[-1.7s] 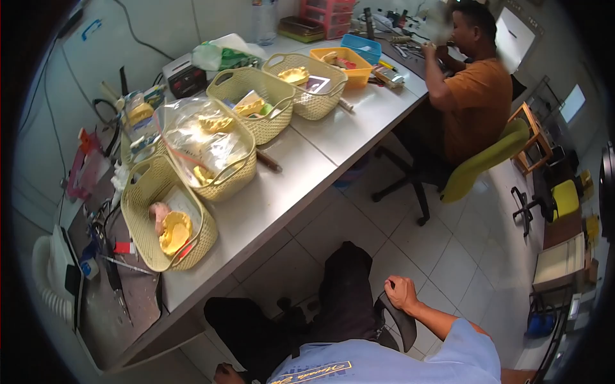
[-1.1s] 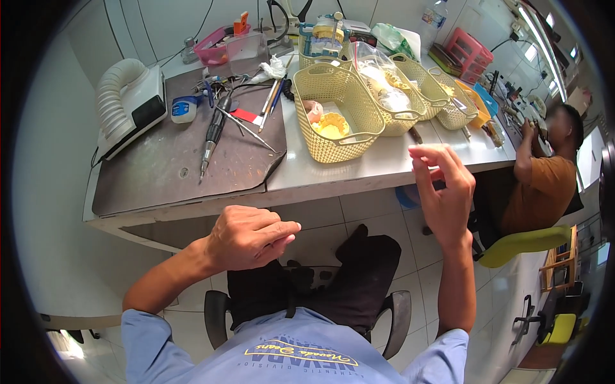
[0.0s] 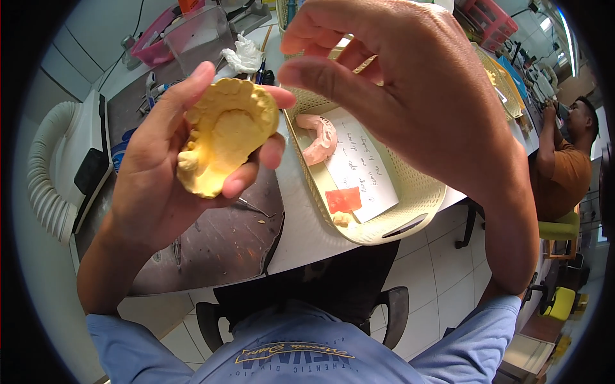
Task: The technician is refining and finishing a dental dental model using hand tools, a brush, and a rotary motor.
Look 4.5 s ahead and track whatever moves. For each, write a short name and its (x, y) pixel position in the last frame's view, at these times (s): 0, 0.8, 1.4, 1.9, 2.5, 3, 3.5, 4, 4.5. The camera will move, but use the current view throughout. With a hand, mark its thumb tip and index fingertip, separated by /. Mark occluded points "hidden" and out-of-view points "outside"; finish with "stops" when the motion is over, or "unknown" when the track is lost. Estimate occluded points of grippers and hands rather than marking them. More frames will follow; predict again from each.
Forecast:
yellow dental model: (227, 134) (152, 185) (242, 141) (225, 164) (227, 186) (232, 192) (230, 192) (224, 199) (230, 193)
blue and clear toothbrush: (155, 110) (155, 110) (155, 110) (155, 110) (147, 102) (139, 144) (222, 236) (187, 249) (207, 200)
left hand: (207, 58)/(283, 103) (117, 154)/(163, 122) (132, 187)/(151, 125) (134, 222)/(128, 160) (150, 237)/(126, 228) (147, 237)/(139, 191) (148, 235)/(143, 185) (150, 248)/(147, 193) (152, 248)/(149, 193)
right hand: (317, 78)/(321, 72) (365, 180)/(362, 167) (390, 114)/(390, 102) (185, 200)/(184, 186) (156, 100)/(159, 94) (171, 189)/(148, 149) (255, 286)/(210, 247) (239, 272)/(179, 244) (245, 268)/(190, 241)

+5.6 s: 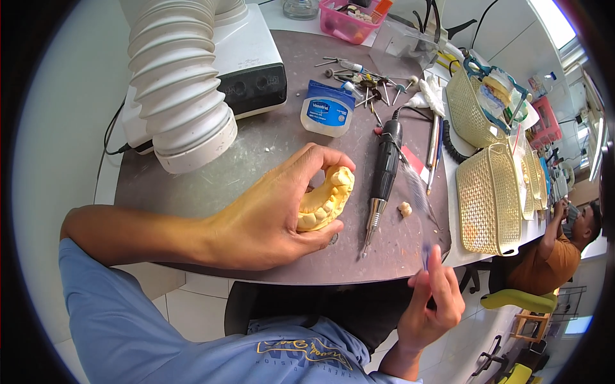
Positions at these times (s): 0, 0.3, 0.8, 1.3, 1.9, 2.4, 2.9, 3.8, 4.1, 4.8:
yellow dental model: (325, 200) (325, 197) (337, 195) (328, 197) (333, 194) (316, 190) (330, 175) (342, 176) stops
small ivory dental crown: (405, 208) (405, 208) (405, 208) (405, 208) (405, 208) (405, 208) (412, 206) (365, 187) (360, 193) (365, 198)
blue and clear toothbrush: (424, 226) (382, 256) (387, 281) (408, 275) (415, 238) (446, 155) (440, 155) stops
left hand: (330, 228)/(349, 171) (330, 221)/(350, 165) (341, 221)/(356, 166) (331, 227)/(363, 173) (334, 225)/(368, 175) (318, 212)/(356, 162) (327, 205)/(345, 138) (333, 203)/(346, 140) (336, 195)/(347, 142) (337, 194)/(345, 144)
right hand: (414, 275)/(432, 244) (391, 284)/(400, 258) (375, 315)/(389, 291) (386, 295)/(405, 276) (400, 275)/(410, 250) (476, 166)/(485, 142) (413, 211)/(416, 201) (371, 190)/(366, 172) (362, 200)/(361, 179) (374, 199)/(364, 181)

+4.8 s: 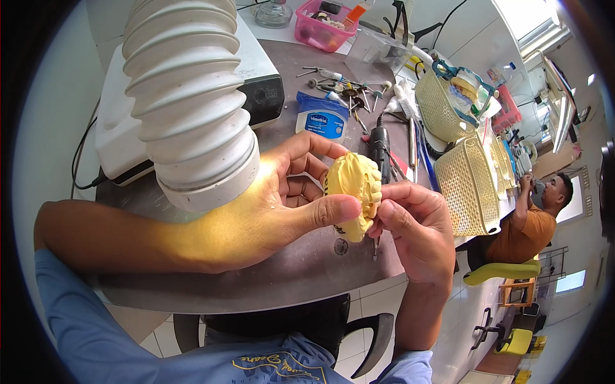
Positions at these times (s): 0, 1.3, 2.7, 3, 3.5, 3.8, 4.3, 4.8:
yellow dental model: (353, 193) (301, 173) stops
small ivory dental crown: (377, 207) (341, 241) (327, 228) (326, 225) (329, 228) (327, 228) (330, 226) (326, 223)
silver craft knife: (412, 142) (412, 142) (431, 258) (413, 271) (405, 289) (416, 275) (436, 253) (352, 288)
left hand: (359, 208)/(346, 156) (329, 251)/(334, 224) (320, 226)/(328, 215) (320, 230)/(327, 215) (324, 237)/(329, 219) (323, 234)/(333, 221) (326, 230)/(333, 217) (319, 224)/(326, 211)
right hand: (383, 206)/(368, 191) (339, 239)/(344, 220) (389, 254)/(398, 229) (362, 248)/(383, 237) (345, 252)/(366, 240) (353, 244)/(365, 232) (379, 249)/(379, 236) (348, 259)/(349, 244)

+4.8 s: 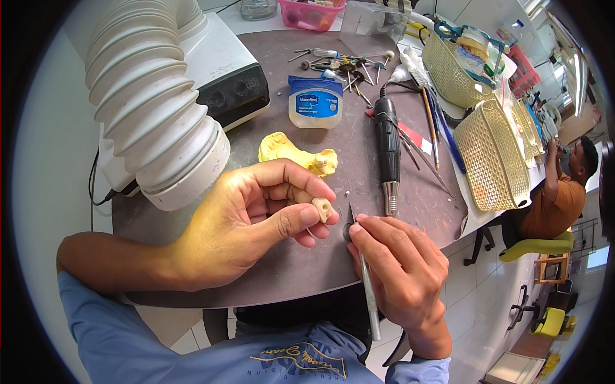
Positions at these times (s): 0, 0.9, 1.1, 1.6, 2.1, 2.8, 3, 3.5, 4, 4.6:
yellow dental model: (296, 155) (296, 155) (296, 155) (296, 155) (295, 159) (315, 164) (318, 167) stops
small ivory dental crown: (322, 209) (331, 207) (333, 207) (344, 184) (352, 166) (343, 171) (345, 176) (347, 180) stops
silver craft knife: (366, 276) (396, 104) stops
left hand: (317, 211)/(328, 196) (313, 207)/(322, 188) (318, 196)/(325, 183) (296, 201)/(296, 131) (299, 193)/(294, 118) (318, 194)/(311, 124) (321, 197)/(315, 126) (322, 198)/(317, 129) (324, 199)/(319, 128) (319, 202)/(314, 127)
right hand: (362, 246)/(360, 230) (324, 230)/(316, 191) (334, 220)/(328, 192) (356, 167)/(363, 157) (366, 172)/(363, 161) (346, 173)/(337, 158) (345, 178)/(340, 158) (350, 185)/(351, 168) (354, 190)/(352, 173) (347, 190)/(345, 172)

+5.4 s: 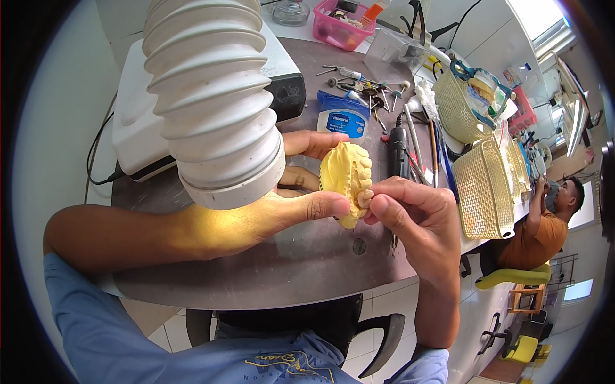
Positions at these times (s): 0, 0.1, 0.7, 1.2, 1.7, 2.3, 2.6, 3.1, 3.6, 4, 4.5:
yellow dental model: (346, 182) (346, 181) (347, 183) (347, 184) (348, 185) (348, 190) (350, 197) (337, 205) (336, 208) (337, 207) (335, 229)
small ivory dental crown: (365, 199) (366, 197) (363, 200) (364, 200) (365, 204) (367, 208) (356, 206) (332, 184) (332, 187) (332, 186) (332, 205)
right hand: (368, 204)/(357, 189) (375, 198)/(359, 186) (367, 202)/(353, 191) (368, 200)/(359, 192) (362, 209)/(360, 196) (367, 214)/(366, 197) (381, 204)/(408, 157) (342, 235)/(371, 177) (332, 246)/(367, 189) (358, 230)/(390, 185) (391, 215)/(403, 176)

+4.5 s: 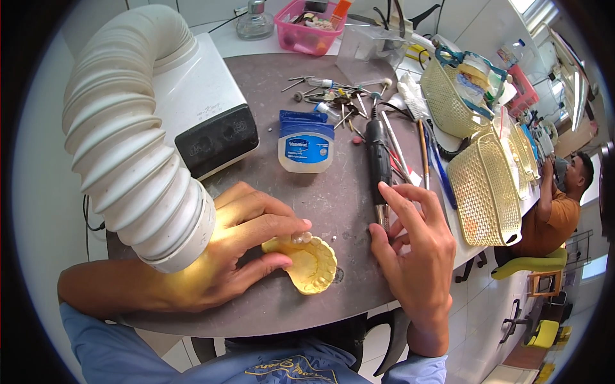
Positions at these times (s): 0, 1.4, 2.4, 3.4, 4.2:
left hand: (283, 267)/(308, 226) (295, 247)/(296, 222) (301, 246)/(302, 226) stops
right hand: (375, 234)/(384, 192) (398, 133)/(399, 128) (347, 239)/(334, 222) (336, 229)/(322, 199) (333, 232)/(322, 218)

